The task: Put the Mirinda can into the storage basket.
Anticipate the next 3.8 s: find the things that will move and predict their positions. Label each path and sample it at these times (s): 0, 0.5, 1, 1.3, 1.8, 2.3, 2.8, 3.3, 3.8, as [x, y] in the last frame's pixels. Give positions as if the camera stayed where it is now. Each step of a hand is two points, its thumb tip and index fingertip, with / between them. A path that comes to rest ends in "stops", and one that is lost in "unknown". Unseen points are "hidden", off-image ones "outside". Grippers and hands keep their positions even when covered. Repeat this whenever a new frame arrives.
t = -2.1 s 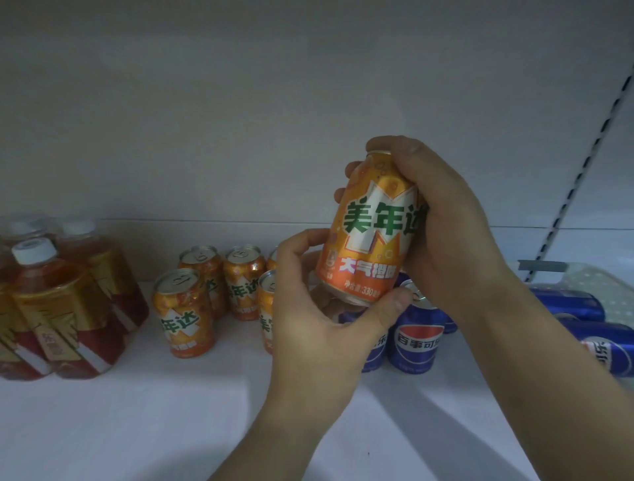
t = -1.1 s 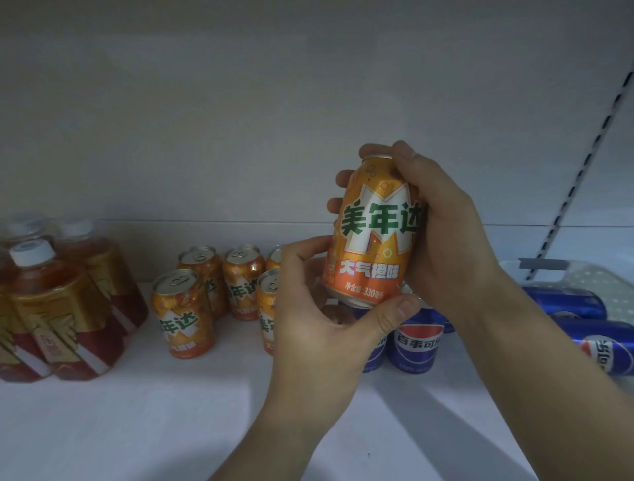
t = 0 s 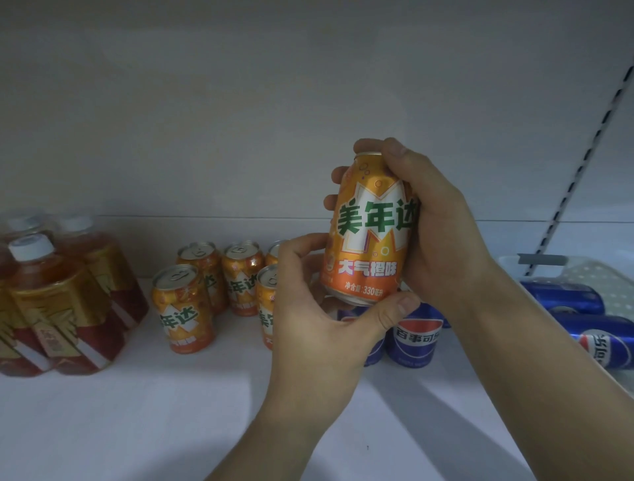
orange Mirinda can: [371, 228] [383, 230] [377, 229] [367, 234] [375, 234] [390, 232] [380, 228] [362, 234] [384, 225]
left hand: [418, 312]/[348, 239] [340, 263]/[394, 271] [357, 260]/[370, 250] [411, 309]/[354, 240] [412, 299]/[355, 236] [404, 272]/[384, 247] [399, 274]/[364, 234] [410, 297]/[328, 230] [410, 290]/[352, 231]
right hand: [387, 153]/[352, 153] [394, 145]/[363, 147] [381, 149]/[360, 157] [379, 159]/[356, 158] [388, 161]/[360, 161] [403, 153]/[373, 152] [397, 153]/[366, 150] [374, 163]/[350, 158] [399, 146]/[372, 143]

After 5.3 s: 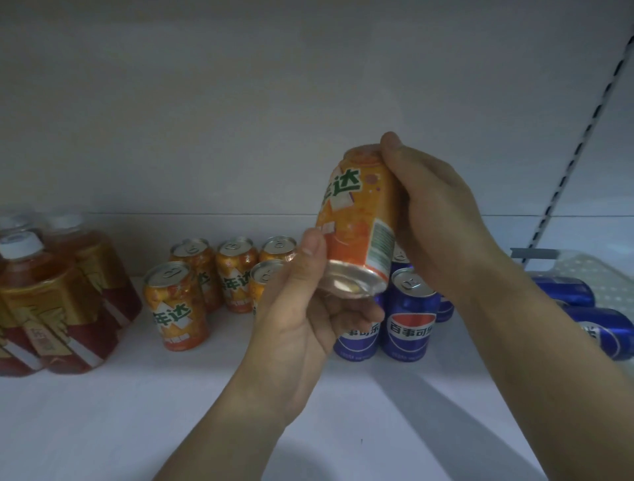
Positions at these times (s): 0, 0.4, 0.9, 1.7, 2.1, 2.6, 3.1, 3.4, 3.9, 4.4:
orange Mirinda can: [358, 220] [364, 231] [409, 202] outside outside outside outside hidden hidden hidden
left hand: [335, 238]/[370, 246] [300, 230]/[382, 265] [396, 253]/[405, 228] outside/[577, 262] outside/[609, 269] [565, 328]/[542, 292] [438, 240]/[447, 206] [249, 242]/[253, 208] [175, 225]/[176, 193] [169, 249]/[173, 221]
right hand: [385, 141]/[353, 159] [387, 144]/[363, 174] [415, 157]/[402, 141] outside/[628, 212] outside/[617, 299] [613, 380]/[583, 343] [494, 277]/[482, 223] [311, 271]/[302, 227] [210, 244]/[207, 218] [195, 244]/[193, 220]

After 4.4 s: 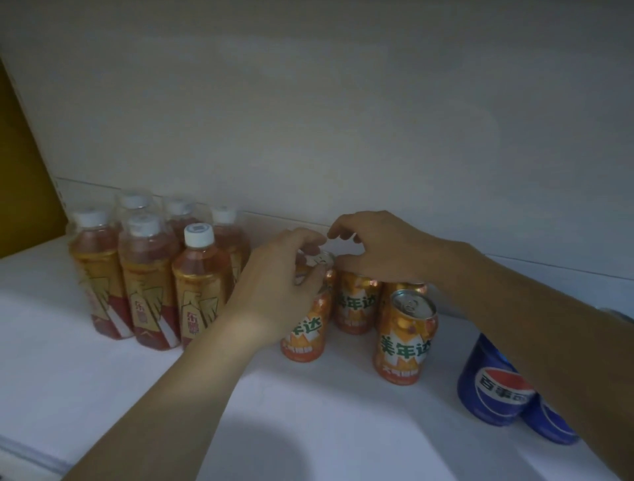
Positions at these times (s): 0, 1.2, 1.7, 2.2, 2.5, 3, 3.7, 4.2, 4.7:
orange Mirinda can: [307, 325] [387, 221] [470, 231] [559, 241] [524, 251] [528, 251] [538, 250] [531, 261] [554, 257]
left hand: [321, 261]/[327, 234] [370, 244]/[370, 237] unknown
right hand: [332, 258]/[327, 233] [415, 149]/[401, 157] unknown

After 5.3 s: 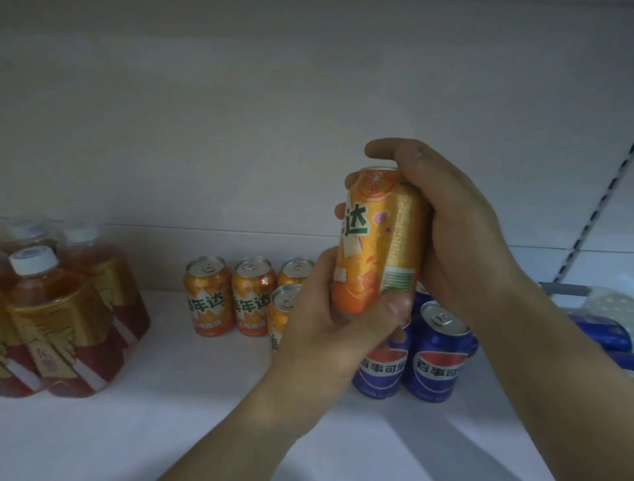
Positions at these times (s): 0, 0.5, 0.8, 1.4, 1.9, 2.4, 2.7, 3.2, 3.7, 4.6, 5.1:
orange Mirinda can: [379, 241] [382, 252] [386, 243] [367, 247] [382, 242] [370, 245] [375, 245] [376, 248] [377, 239] [366, 239] [379, 235]
left hand: [419, 302]/[384, 254] [410, 300]/[390, 254] [407, 296]/[369, 249] [413, 319]/[360, 237] [437, 312]/[377, 234] [400, 287]/[356, 236] [420, 308]/[349, 232] [418, 310]/[351, 233] [429, 313]/[358, 227] [408, 291]/[345, 234] [409, 299]/[363, 241]
right hand: [396, 157]/[368, 157] [392, 155]/[363, 161] [406, 149]/[372, 159] [391, 162]/[359, 169] [399, 156]/[374, 158] [382, 166]/[358, 172] [392, 167]/[368, 169] [390, 173]/[367, 173] [390, 170]/[365, 165] [385, 170]/[353, 169] [393, 164]/[358, 161]

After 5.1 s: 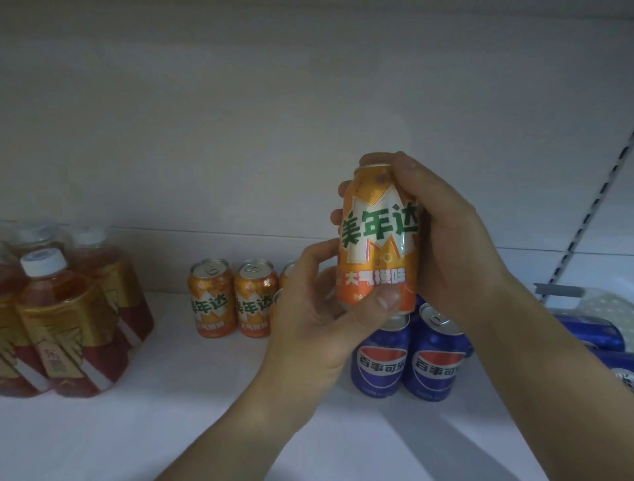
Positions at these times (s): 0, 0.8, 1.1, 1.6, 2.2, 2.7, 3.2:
orange Mirinda can: [378, 238] [364, 244] [371, 239] [381, 235] [368, 243] [365, 244] [375, 234]
left hand: [408, 299]/[363, 243] [411, 305]/[347, 236] [418, 308]/[348, 231] [429, 307]/[365, 235] [421, 308]/[345, 234] [416, 315]/[345, 240] [424, 288]/[359, 238]
right hand: [392, 170]/[359, 167] [383, 177]/[354, 171] [391, 166]/[361, 165] [399, 168]/[372, 162] [390, 169]/[357, 167] [389, 174]/[357, 168] [396, 169]/[372, 161]

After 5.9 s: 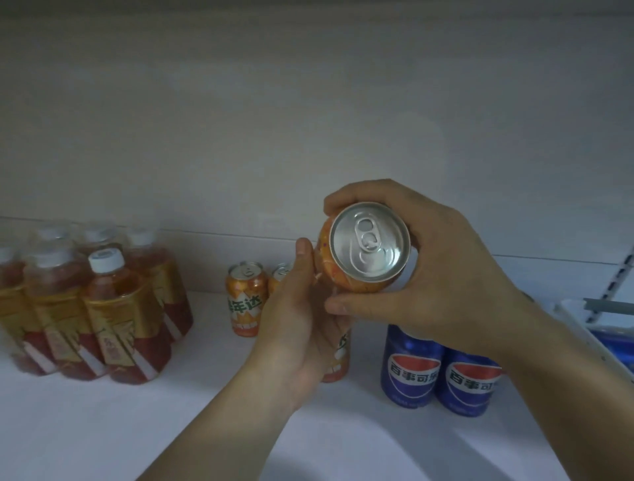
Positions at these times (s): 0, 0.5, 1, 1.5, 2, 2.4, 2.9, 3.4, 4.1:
orange Mirinda can: [361, 250] [377, 239] [394, 228] [369, 240] [367, 241] [349, 250] [222, 276] [217, 327] [228, 328]

